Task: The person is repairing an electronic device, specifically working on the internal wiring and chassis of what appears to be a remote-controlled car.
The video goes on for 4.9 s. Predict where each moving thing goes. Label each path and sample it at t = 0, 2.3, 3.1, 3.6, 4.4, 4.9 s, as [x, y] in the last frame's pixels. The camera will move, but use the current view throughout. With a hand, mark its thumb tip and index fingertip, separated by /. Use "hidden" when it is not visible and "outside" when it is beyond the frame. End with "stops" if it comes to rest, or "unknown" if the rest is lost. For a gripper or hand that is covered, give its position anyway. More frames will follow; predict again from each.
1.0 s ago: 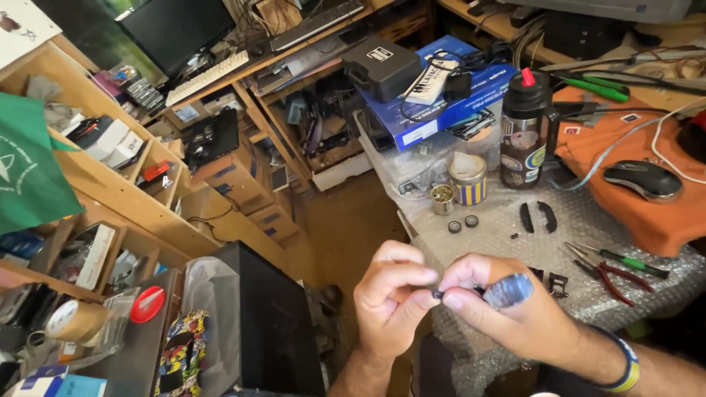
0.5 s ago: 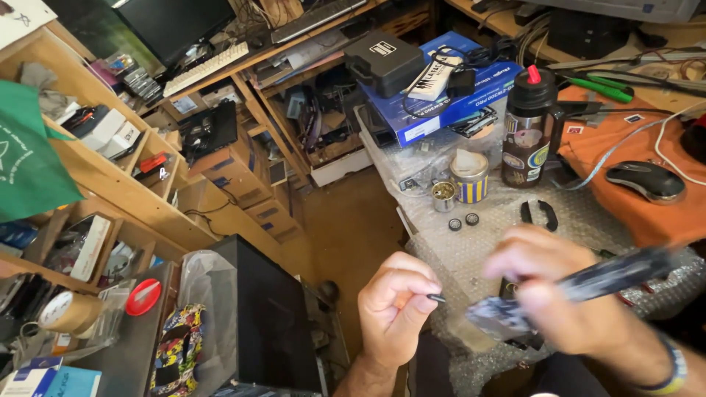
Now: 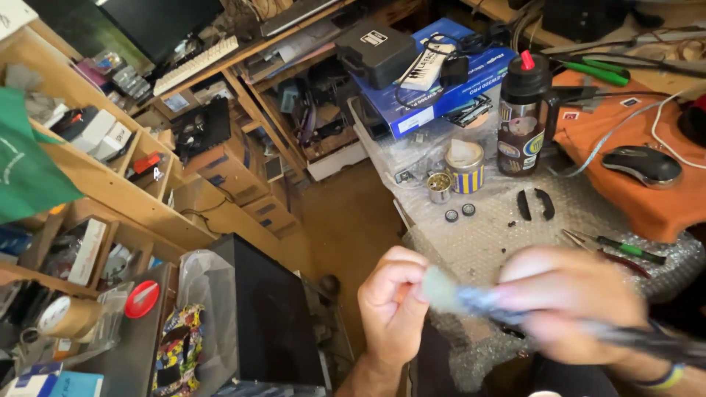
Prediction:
paintbrush with worn black handle: [541, 322] [576, 323] [568, 323] [575, 330] [575, 318] [590, 305]
tiny black plastic part: hidden [447, 302] hidden hidden [441, 291] [432, 305]
left hand: [424, 281]/[427, 279] [446, 298]/[447, 299] [449, 289]/[447, 291] [445, 284]/[444, 287] [443, 289]/[438, 290] [431, 303]/[434, 303]
right hand: [559, 320]/[516, 293] [598, 332]/[545, 301] [562, 347]/[504, 307] [525, 329]/[491, 309] [590, 338]/[524, 296] [527, 294]/[507, 295]

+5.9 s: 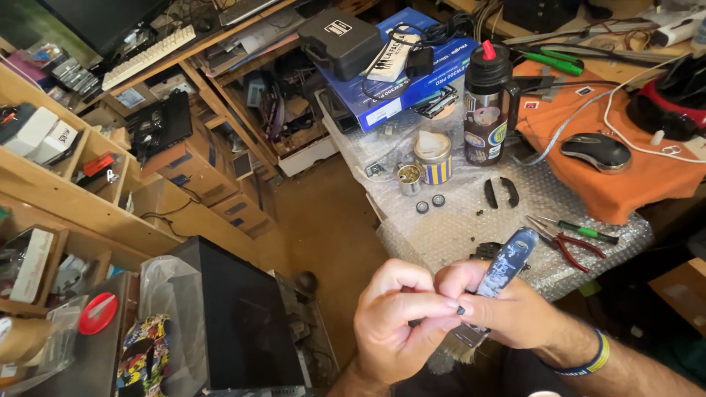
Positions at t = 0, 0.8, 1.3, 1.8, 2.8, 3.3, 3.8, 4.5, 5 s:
paintbrush with worn black handle: [495, 280] [642, 231] [491, 190] [482, 192] [498, 191] stops
tiny black plastic part: [460, 310] [376, 315] [389, 307] [432, 296] [570, 271] [587, 278] hidden hidden hidden
black RC car chassis with green circuit board: [485, 256] [485, 256] [485, 256] [485, 256] [501, 267] [505, 267] [509, 262] [493, 251] [496, 257]
left hand: [455, 311]/[451, 305] [377, 318]/[375, 311] [390, 309]/[390, 305] [431, 300]/[430, 297] [522, 307]/[476, 258] [516, 296]/[470, 251] [507, 300]/[466, 257] [517, 304]/[467, 255] [518, 301]/[471, 249]
right hand: [457, 307]/[453, 308] [634, 230]/[613, 218] [486, 195]/[483, 183] [480, 195]/[478, 177] [577, 272]/[569, 273] [595, 279]/[589, 281] [538, 262]/[534, 257] [524, 276]/[525, 248] [520, 288]/[539, 267]

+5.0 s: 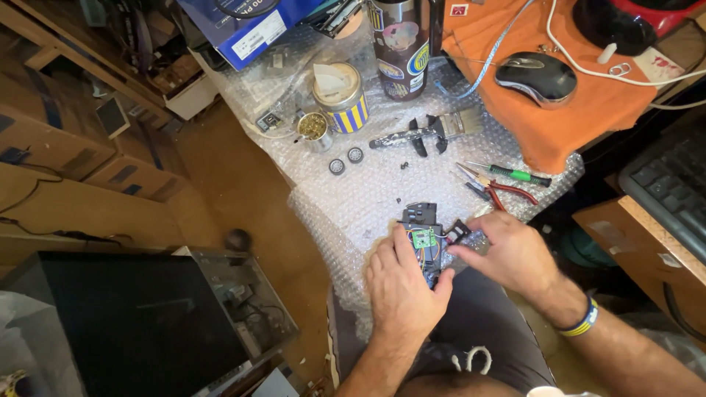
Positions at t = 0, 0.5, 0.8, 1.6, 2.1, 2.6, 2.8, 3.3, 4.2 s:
black RC car chassis with green circuit board: [422, 244] [422, 241] [423, 240] [432, 264] [435, 283] [446, 335] [448, 352] [461, 353] [437, 295]
left hand: [450, 273]/[395, 223] [448, 270]/[402, 219] [444, 268]/[397, 217] [433, 310]/[413, 236] [427, 336]/[422, 251] [409, 381]/[436, 292] [399, 396]/[444, 315] [400, 390]/[474, 332] [320, 393]/[285, 332]
right hand: [452, 253]/[470, 224] [464, 260]/[466, 216] [463, 261]/[461, 229] [474, 305]/[476, 266] [469, 330]/[473, 288] [529, 286]/[495, 283] [529, 286]/[506, 287] [523, 316]/[494, 325] [514, 318]/[490, 314]

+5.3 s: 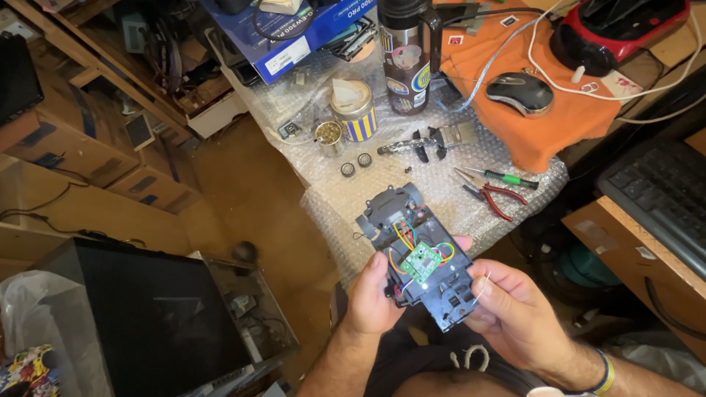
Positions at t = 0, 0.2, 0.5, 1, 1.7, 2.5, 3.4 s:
black RC car chassis with green circuit board: [418, 257] [423, 249] [431, 229] [450, 215] [449, 211] [435, 215] [441, 235]
left hand: [380, 254]/[455, 239] [387, 245]/[456, 234] [392, 216]/[437, 207] [405, 188]/[452, 192] [392, 193]/[446, 188] [400, 238]/[436, 215] [420, 267]/[444, 258]
right hand: [479, 285]/[468, 284] [485, 279]/[468, 279] [504, 277]/[468, 271] [506, 279]/[467, 257] [509, 280]/[470, 256] [537, 219]/[509, 225] [550, 303]/[530, 283]

